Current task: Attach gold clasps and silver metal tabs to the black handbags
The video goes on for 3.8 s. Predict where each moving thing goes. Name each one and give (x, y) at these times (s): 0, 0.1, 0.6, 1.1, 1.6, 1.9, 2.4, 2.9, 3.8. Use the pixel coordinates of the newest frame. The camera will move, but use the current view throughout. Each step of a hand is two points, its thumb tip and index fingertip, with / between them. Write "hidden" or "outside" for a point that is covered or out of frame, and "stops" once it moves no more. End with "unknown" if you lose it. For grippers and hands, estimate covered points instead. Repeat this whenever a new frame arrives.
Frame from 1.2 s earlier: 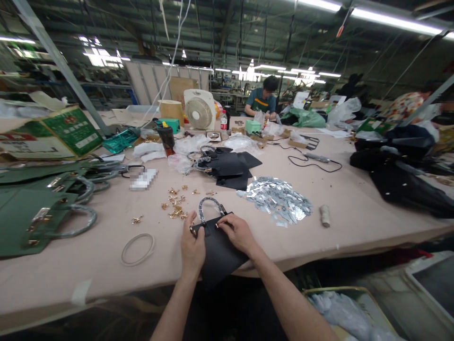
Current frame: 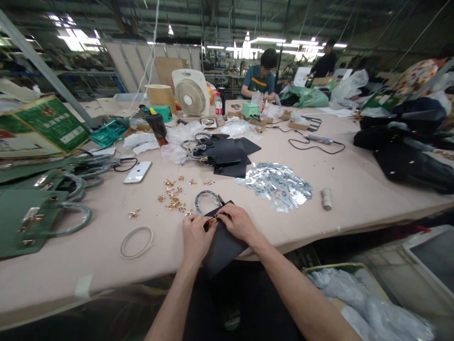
left hand: (216, 223)/(215, 222) (216, 223)/(215, 223) (216, 223)/(214, 225) (210, 221)/(213, 219) (209, 219)/(215, 219) (209, 217)/(214, 221) (194, 219)/(195, 211) (200, 217)/(208, 216) (199, 220)/(205, 218)

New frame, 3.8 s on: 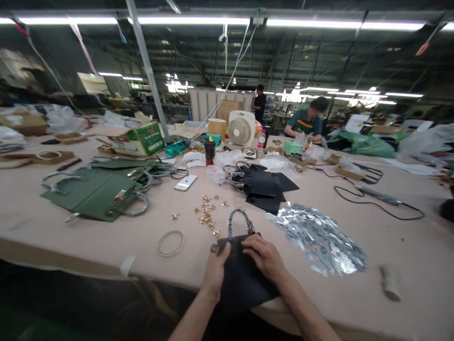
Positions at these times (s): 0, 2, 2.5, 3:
black handbag panel with wrapped handle and gold clasp: (243, 273) hidden hidden (235, 264)

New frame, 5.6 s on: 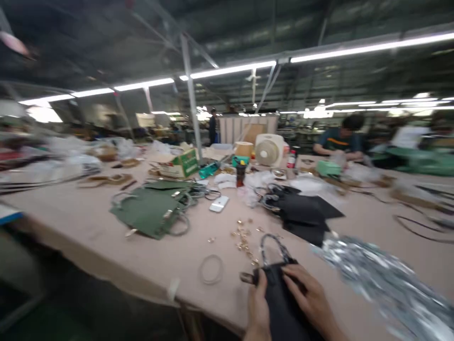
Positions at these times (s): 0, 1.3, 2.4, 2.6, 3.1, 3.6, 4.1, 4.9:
black handbag panel with wrapped handle and gold clasp: (282, 303) (284, 309) (288, 317) (290, 317) (291, 316) (288, 310) (291, 313) (301, 311)
left hand: (257, 267)/(265, 268) (264, 272)/(266, 271) (275, 271)/(275, 276) (279, 273)/(277, 276) (280, 276)/(277, 273) (277, 271)/(275, 275) (278, 272)/(274, 273) (280, 285)/(278, 289)
right hand: (287, 282)/(281, 274) (289, 283)/(281, 273) (292, 288)/(281, 274) (295, 290)/(282, 273) (295, 288)/(281, 277) (295, 288)/(280, 276) (295, 286)/(283, 278) (298, 288)/(294, 246)

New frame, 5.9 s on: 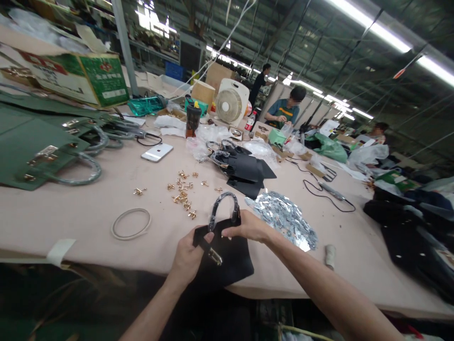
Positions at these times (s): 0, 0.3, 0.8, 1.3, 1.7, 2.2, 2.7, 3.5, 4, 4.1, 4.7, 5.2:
black handbag panel with wrapped handle and gold clasp: (224, 256) (225, 260) (220, 257) (216, 261) (217, 260) (215, 260) (213, 261) (211, 259) (214, 254) (214, 255) (215, 258) (218, 259)
left hand: (211, 235)/(211, 232) (213, 235)/(213, 233) (209, 230)/(206, 227) (207, 227)/(196, 209) (209, 231)/(213, 227) (215, 231)/(213, 232) (216, 231)/(215, 232) (193, 227)/(190, 219) (208, 225)/(218, 228) (208, 226)/(216, 227) (208, 225)/(209, 227) (210, 227)/(210, 230)
right hand: (223, 235)/(227, 232) (223, 235)/(225, 230) (233, 231)/(241, 212) (222, 229)/(218, 230) (222, 231)/(218, 231) (223, 231)/(217, 230) (223, 231)/(216, 230) (223, 233)/(217, 232) (231, 228)/(225, 228) (230, 229)/(224, 227) (222, 234)/(219, 231) (219, 236)/(217, 234)

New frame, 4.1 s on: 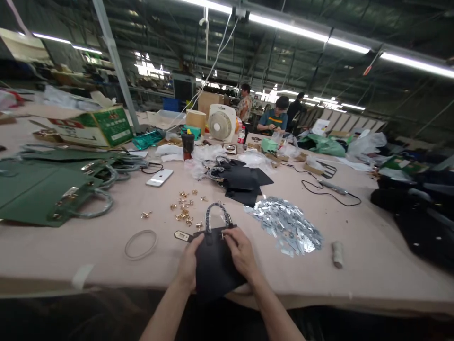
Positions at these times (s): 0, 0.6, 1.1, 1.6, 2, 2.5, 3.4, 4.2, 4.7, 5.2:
left hand: (206, 236)/(215, 236) (207, 235)/(209, 237) (208, 236)/(210, 241) (209, 240)/(211, 241) (208, 237)/(210, 244) (211, 235)/(212, 235) (210, 231)/(212, 240) (195, 233)/(201, 239) unknown
right hand: (227, 237)/(222, 235) (221, 242)/(218, 239) (218, 244)/(216, 243) (221, 242)/(219, 240) (220, 241)/(217, 241) (224, 241)/(218, 237) (221, 240)/(214, 240) (238, 234)/(237, 229) (208, 231)/(210, 219) (214, 213)/(214, 202)

